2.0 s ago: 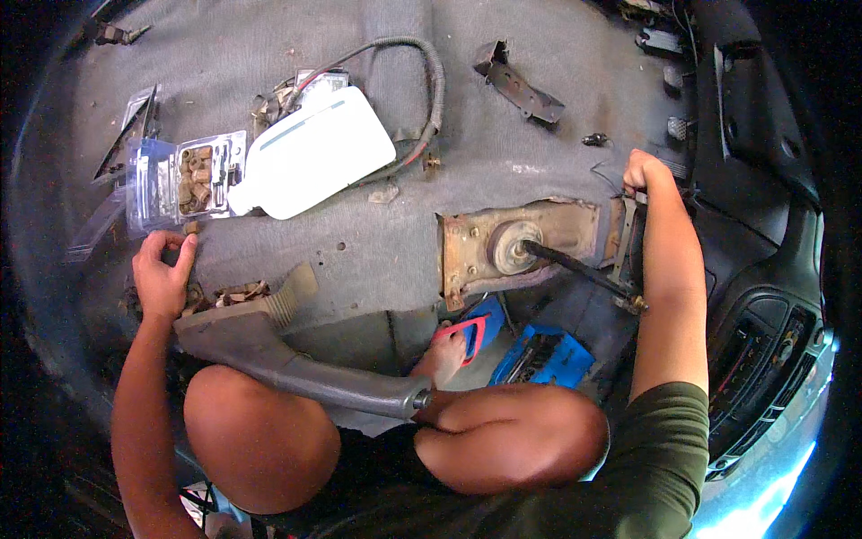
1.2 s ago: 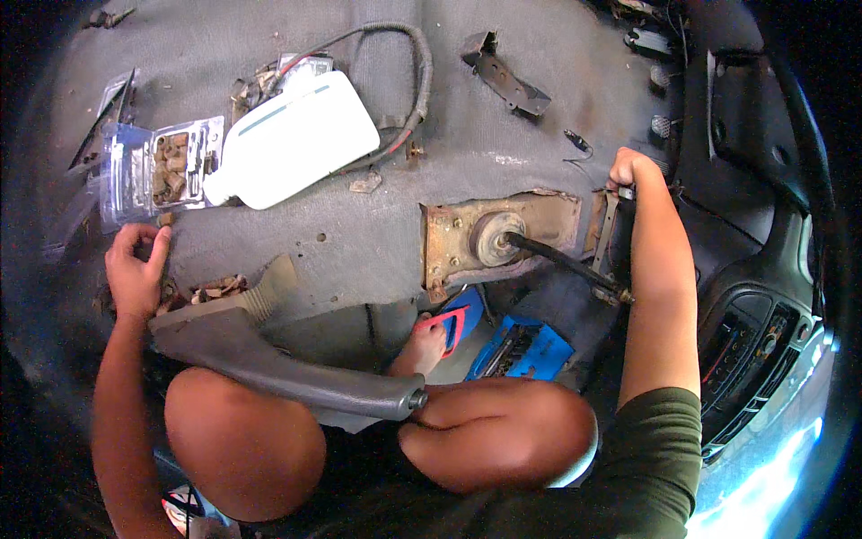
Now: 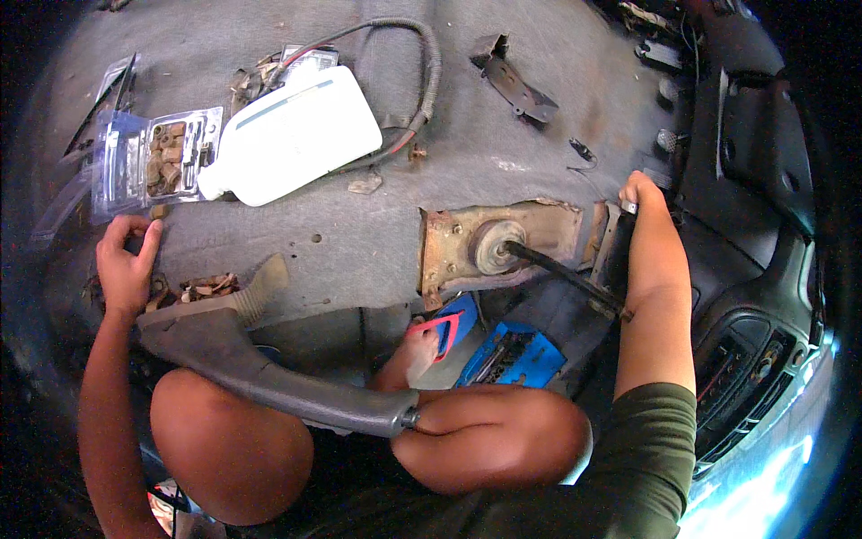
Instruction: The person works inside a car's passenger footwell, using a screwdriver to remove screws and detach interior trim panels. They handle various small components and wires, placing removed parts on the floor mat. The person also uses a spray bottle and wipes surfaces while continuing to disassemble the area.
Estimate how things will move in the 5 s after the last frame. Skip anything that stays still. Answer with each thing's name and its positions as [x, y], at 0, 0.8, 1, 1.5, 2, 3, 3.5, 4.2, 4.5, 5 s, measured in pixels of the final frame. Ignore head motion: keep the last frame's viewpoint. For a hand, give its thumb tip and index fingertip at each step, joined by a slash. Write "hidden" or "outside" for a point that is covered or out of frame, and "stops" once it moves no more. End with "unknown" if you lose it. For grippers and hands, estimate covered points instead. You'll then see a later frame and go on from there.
left hand: [154, 226]/[142, 232] [151, 227]/[141, 231] [153, 222]/[143, 230] [142, 212]/[136, 218] [137, 212]/[131, 218] [140, 216]/[134, 222] stops
right hand: [622, 197]/[623, 195] [609, 147]/[616, 146] [628, 158]/[624, 149] [454, 298]/[471, 285] [494, 277]/[496, 276] [577, 281]/[581, 274] [557, 274]/[559, 271] [547, 258]/[564, 255] [556, 227]/[575, 231] [557, 221]/[569, 233]

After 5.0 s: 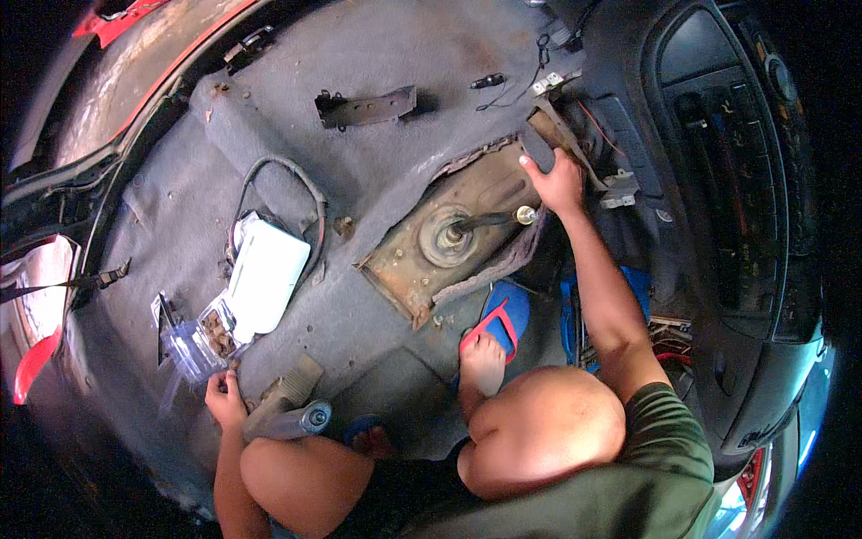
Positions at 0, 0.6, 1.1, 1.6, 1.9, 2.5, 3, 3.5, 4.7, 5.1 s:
grey floor carpet: [334, 291] [335, 298] [345, 303] [349, 298] [364, 294] [383, 291] [378, 296] [343, 292] stops
right hand: [521, 159]/[548, 157] [520, 144]/[544, 130] [519, 152]/[539, 125] [561, 104]/[578, 98] [573, 116]/[587, 100] [590, 116]/[595, 111] [597, 125]/[588, 120] [498, 145]/[496, 138] [573, 207]/[565, 209] [622, 196]/[616, 191]

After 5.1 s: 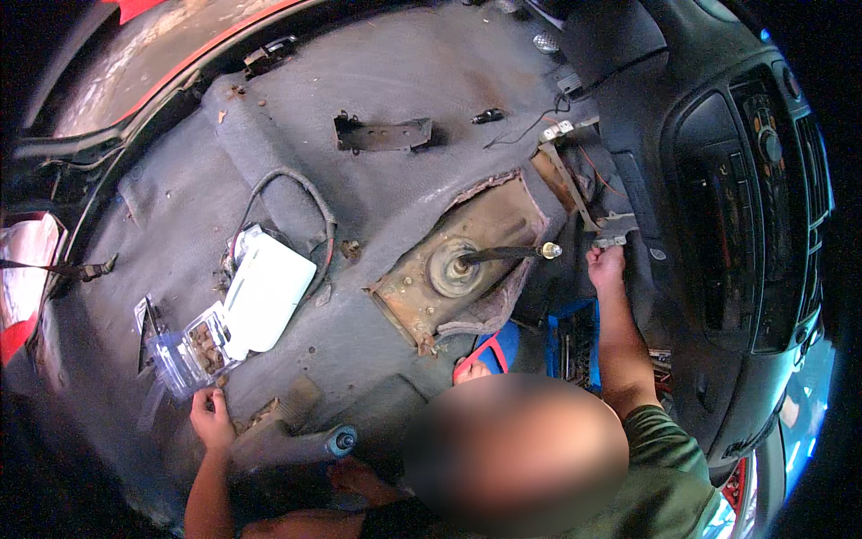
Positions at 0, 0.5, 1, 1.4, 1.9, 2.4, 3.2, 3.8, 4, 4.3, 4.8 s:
black metal bracket: [382, 135] [382, 135] [382, 135] [377, 140] [343, 201] [338, 396] [294, 392] [276, 390] [272, 392] [279, 396] [289, 402]
small metal bolt: hidden hidden hidden [542, 331] [509, 343] [384, 381] [429, 335] [382, 340] [376, 338] [385, 328] [395, 319]
left hand: [215, 392]/[215, 396] [215, 392]/[212, 395] [320, 281]/[294, 265] [342, 163]/[329, 128] [345, 240]/[314, 166] [362, 399]/[309, 389] [200, 380]/[193, 344] [180, 381]/[208, 343] [175, 382]/[206, 344] [174, 398]/[208, 349] [177, 412]/[210, 355]
right hand: [607, 235]/[602, 230] [601, 227]/[597, 223] [578, 286]/[573, 287] [547, 328]/[539, 332] [527, 392]/[513, 376] [411, 387]/[399, 371] [448, 350]/[440, 317] [410, 342]/[412, 332] [405, 337]/[406, 327] [407, 330]/[412, 321] [407, 337]/[414, 320]

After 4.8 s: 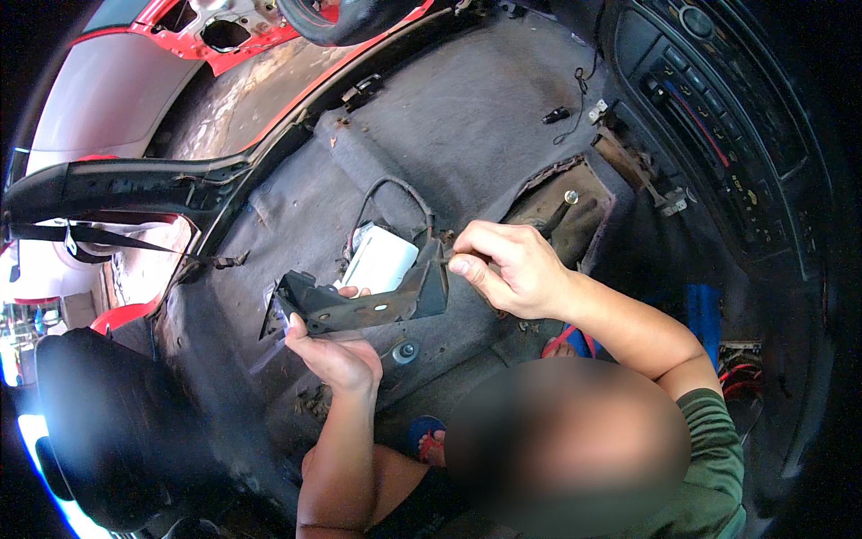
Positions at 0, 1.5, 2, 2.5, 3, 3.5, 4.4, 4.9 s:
black metal bracket: [368, 305] [391, 283] [390, 283] [392, 284] [406, 280] [410, 278] [408, 280] [391, 285]
small metal bolt: [448, 252] [438, 272] [439, 279] [438, 275] [439, 275] hidden hidden [477, 251]
left hand: [288, 319]/[322, 287] [423, 310]/[394, 269] [427, 312]/[396, 271] [426, 313]/[398, 272] [425, 315]/[397, 274] [426, 315]/[400, 272] [429, 317]/[403, 274] [356, 297]/[320, 275]
right hand: [453, 261]/[468, 259] [445, 287]/[448, 265] [450, 294]/[445, 272] [460, 291]/[443, 276] [453, 292]/[443, 271] [438, 287]/[461, 268] [432, 286]/[461, 271] [481, 269]/[472, 240]

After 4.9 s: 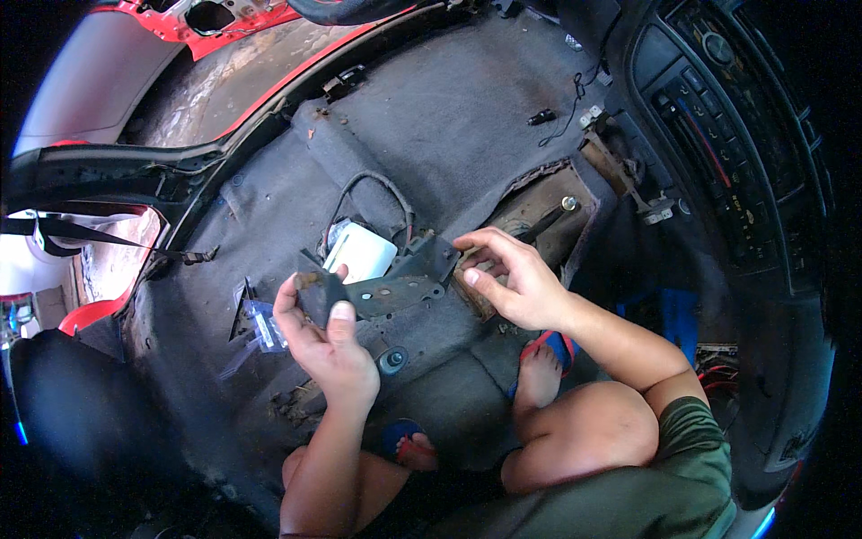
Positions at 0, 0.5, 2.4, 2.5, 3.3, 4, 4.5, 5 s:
black metal bracket: [384, 291] [367, 291] [603, 384] [593, 389] stops
dark long-handled socket wrench: hidden hidden [579, 307] [579, 307] [580, 325] [617, 309] [622, 347] hidden
left hand: [339, 301]/[300, 276] [298, 294]/[291, 269] unknown
right hand: [470, 272]/[461, 242] [468, 258]/[463, 250] [585, 402]/[609, 390] [594, 365]/[609, 358] [586, 349]/[599, 335] [607, 334]/[615, 328] [632, 371]/[644, 367] [591, 390]/[592, 371]

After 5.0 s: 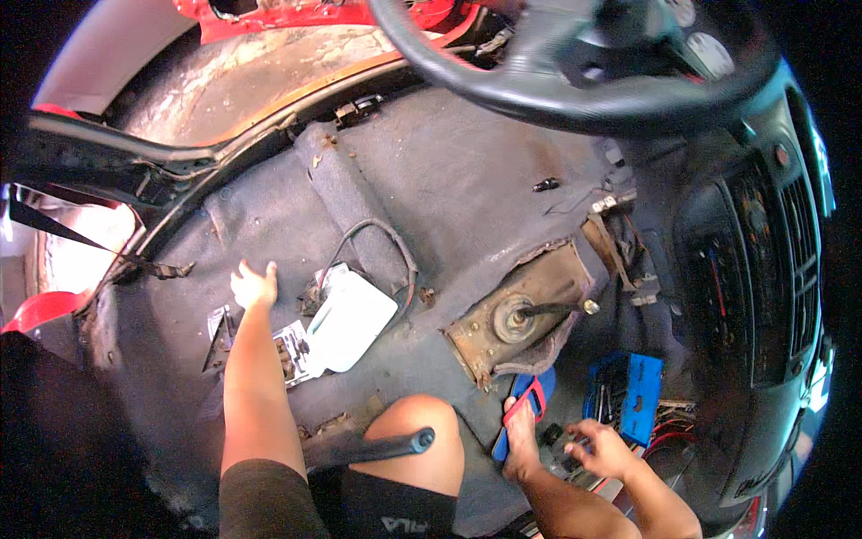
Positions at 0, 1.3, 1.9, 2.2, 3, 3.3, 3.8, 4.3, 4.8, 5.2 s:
small black plug with thin wire: [545, 185] [572, 200] [578, 237] [586, 284] [622, 266] [740, 276] hidden hidden hidden hidden
left hand: [279, 266]/[245, 263] [291, 254]/[257, 252] [288, 246]/[257, 247] [288, 245]/[257, 248] [290, 246]/[261, 247] [285, 243]/[258, 245] [285, 244]/[259, 247] [288, 242]/[260, 247] [291, 249]/[261, 251] [292, 254]/[261, 254]
right hand: [571, 449]/[571, 432] [558, 199]/[574, 185] [575, 244]/[572, 231] [582, 290]/[579, 273] [600, 272]/[611, 259] [745, 262]/[753, 286] unknown

